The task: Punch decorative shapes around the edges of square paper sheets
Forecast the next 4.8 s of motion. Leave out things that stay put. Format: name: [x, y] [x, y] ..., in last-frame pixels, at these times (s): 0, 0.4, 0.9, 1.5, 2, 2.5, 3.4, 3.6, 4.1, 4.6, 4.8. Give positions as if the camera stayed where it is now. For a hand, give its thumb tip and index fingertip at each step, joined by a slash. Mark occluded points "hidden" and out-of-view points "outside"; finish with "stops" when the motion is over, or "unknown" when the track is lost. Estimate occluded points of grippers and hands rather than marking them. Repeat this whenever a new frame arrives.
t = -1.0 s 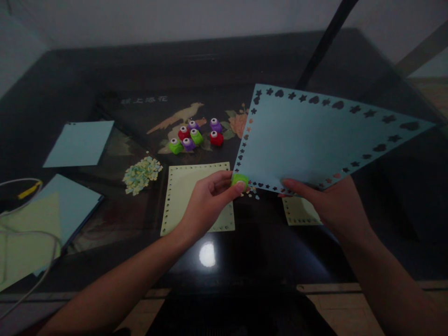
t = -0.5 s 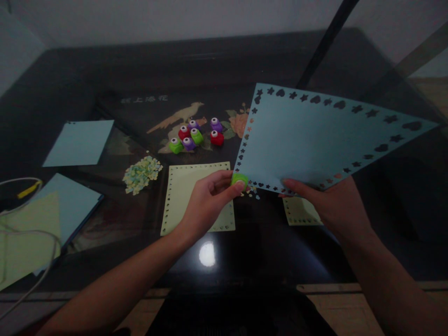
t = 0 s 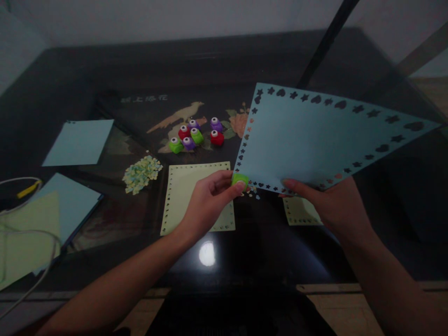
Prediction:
blue punched paper sheet: [305, 138] [305, 138] [305, 138] [306, 138] [312, 132] [312, 138] [325, 131] [327, 129] [329, 129] [317, 134] [343, 130]
green craft punch: [241, 180] [241, 179] [240, 179] [240, 180] [241, 180] [244, 183] [246, 193] [246, 195] [245, 194] [243, 182] [249, 181]
left hand: [247, 184]/[245, 178] [247, 184]/[246, 178] [246, 183]/[245, 177] [246, 183]/[245, 178] [245, 182]/[245, 176] [252, 189]/[249, 179] [247, 203]/[250, 174] [244, 203]/[254, 174] [242, 200]/[254, 183] [252, 190]/[252, 176] [256, 192]/[257, 172]
right hand: [285, 179]/[291, 172] [285, 179]/[290, 166] [284, 179]/[291, 168] [284, 179]/[289, 170] [283, 181]/[297, 158] [285, 178]/[296, 159] [297, 171]/[304, 164] [297, 170]/[306, 163] [301, 169]/[308, 158] [307, 166]/[303, 156] [330, 165]/[322, 157]

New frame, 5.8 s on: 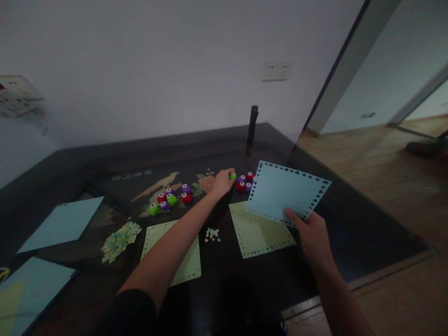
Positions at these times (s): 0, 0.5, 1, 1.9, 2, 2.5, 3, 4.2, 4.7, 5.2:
blue punched paper sheet: [285, 193] [272, 200] [261, 211] [260, 225] [260, 225] [258, 224] [247, 225] stops
pale green punched paper sheet: [185, 261] [185, 261] [185, 261] [185, 261] [185, 261] [185, 261] [185, 261] [178, 249] [168, 235] [174, 220]
left hand: [237, 176]/[235, 171] [238, 187]/[241, 193] [234, 213]/[230, 202] [238, 229]/[242, 228] [237, 228]/[242, 228] [239, 228]/[243, 225] [149, 221]/[155, 217] [160, 240]/[159, 226] [142, 223]/[138, 220] [146, 227]/[150, 228]
right hand: [285, 210]/[286, 207] [277, 215]/[276, 214] [280, 214]/[279, 209] [279, 219]/[277, 207] [279, 220]/[276, 208] [278, 219]/[277, 211] [244, 217]/[242, 214] [195, 226]/[193, 220] [180, 226]/[184, 226] [186, 216]/[192, 218]

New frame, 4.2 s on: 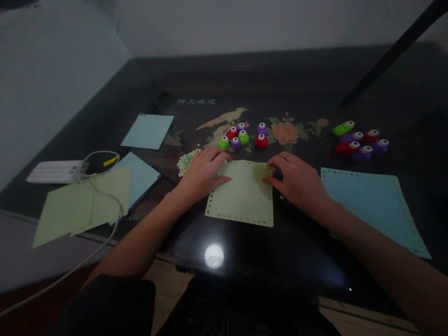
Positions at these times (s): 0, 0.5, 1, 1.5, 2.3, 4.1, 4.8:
pale green punched paper sheet: [242, 191] [243, 176] [254, 161] [258, 162] [186, 103] [210, 123] [265, 150]
purple craft punch: [242, 128] [242, 128] hidden hidden hidden hidden [327, 185]
left hand: [228, 177]/[229, 162] [221, 153]/[215, 148] [228, 158]/[229, 162] [236, 184]/[225, 197] [209, 139]/[207, 142] [227, 155]/[223, 158] [288, 184]/[284, 189]
right hand: [267, 177]/[267, 169] [266, 171]/[265, 173] [277, 162]/[282, 168] [285, 157]/[288, 164] [282, 145]/[278, 158] [240, 116]/[240, 109] [327, 193]/[319, 174]

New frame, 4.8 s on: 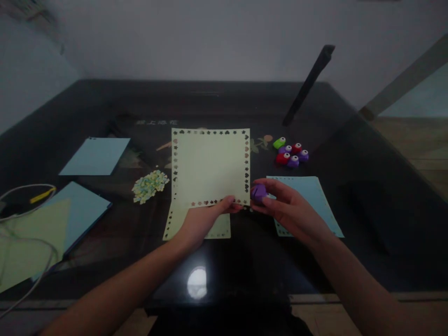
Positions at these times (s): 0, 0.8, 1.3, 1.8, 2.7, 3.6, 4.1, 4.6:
purple craft punch: [258, 193] [252, 206] [247, 207] stops
left hand: [235, 195]/[236, 200] [236, 203]/[233, 220] [237, 206]/[233, 221] [237, 205]/[238, 220] [237, 204]/[237, 219] [239, 207]/[235, 223] stops
right hand: [261, 200]/[257, 184] [248, 211]/[250, 200] [246, 211]/[243, 199] [246, 210]/[245, 200] [245, 210]/[244, 201] [246, 211]/[245, 201] stops

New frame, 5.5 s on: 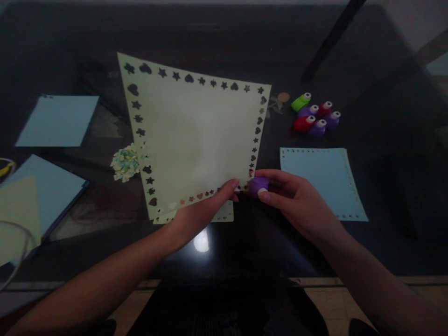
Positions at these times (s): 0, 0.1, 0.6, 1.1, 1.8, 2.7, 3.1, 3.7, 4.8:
pale green punched paper sheet: [199, 137] [196, 136] [197, 141] [193, 138] [189, 131] [239, 112] [250, 129] [269, 144] [329, 184]
purple craft punch: [258, 187] [261, 185] [280, 173] [282, 190] [295, 167] [353, 112] [291, 114] hidden [289, 115]
left hand: [236, 184]/[232, 203] [236, 182]/[231, 202] [234, 180]/[229, 201] [233, 181]/[226, 199] [227, 172]/[226, 194] [221, 164]/[218, 166] [222, 165]/[215, 171] [229, 172]/[221, 174] [295, 196]/[300, 184]
right hand: [255, 194]/[251, 175] [257, 191]/[252, 173] [289, 162]/[269, 167] [285, 180]/[266, 187] [306, 159]/[281, 161] [349, 113]/[345, 111] [282, 111]/[287, 99] [301, 140]/[294, 148] [351, 180]/[352, 165]

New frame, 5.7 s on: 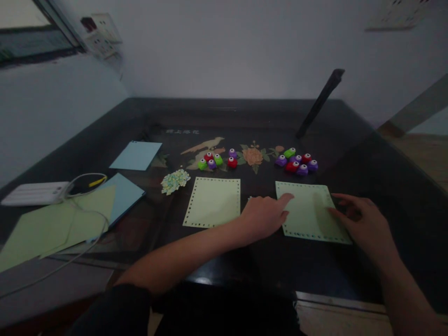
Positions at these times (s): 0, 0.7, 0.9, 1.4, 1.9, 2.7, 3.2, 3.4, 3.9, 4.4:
pale green punched paper sheet: [214, 201] [214, 201] [214, 201] [212, 201] [210, 195] [238, 180] [246, 186] [249, 185] [293, 168] [295, 170]
left hand: [285, 213]/[289, 198] [203, 187]/[204, 176] [205, 191]/[203, 177] [204, 191]/[203, 178] [199, 180]/[194, 178] [218, 200]/[211, 212] [220, 203]/[215, 216] [222, 200]/[217, 213] [207, 152]/[210, 153] [213, 158]/[210, 157]
right hand: [330, 207]/[332, 197] [241, 191]/[242, 180] [233, 190]/[237, 176] [234, 191]/[235, 181] [231, 185]/[233, 181] [254, 196]/[251, 192] [253, 204]/[250, 195] [254, 203]/[250, 191] [285, 187]/[284, 173] [286, 189]/[287, 173]

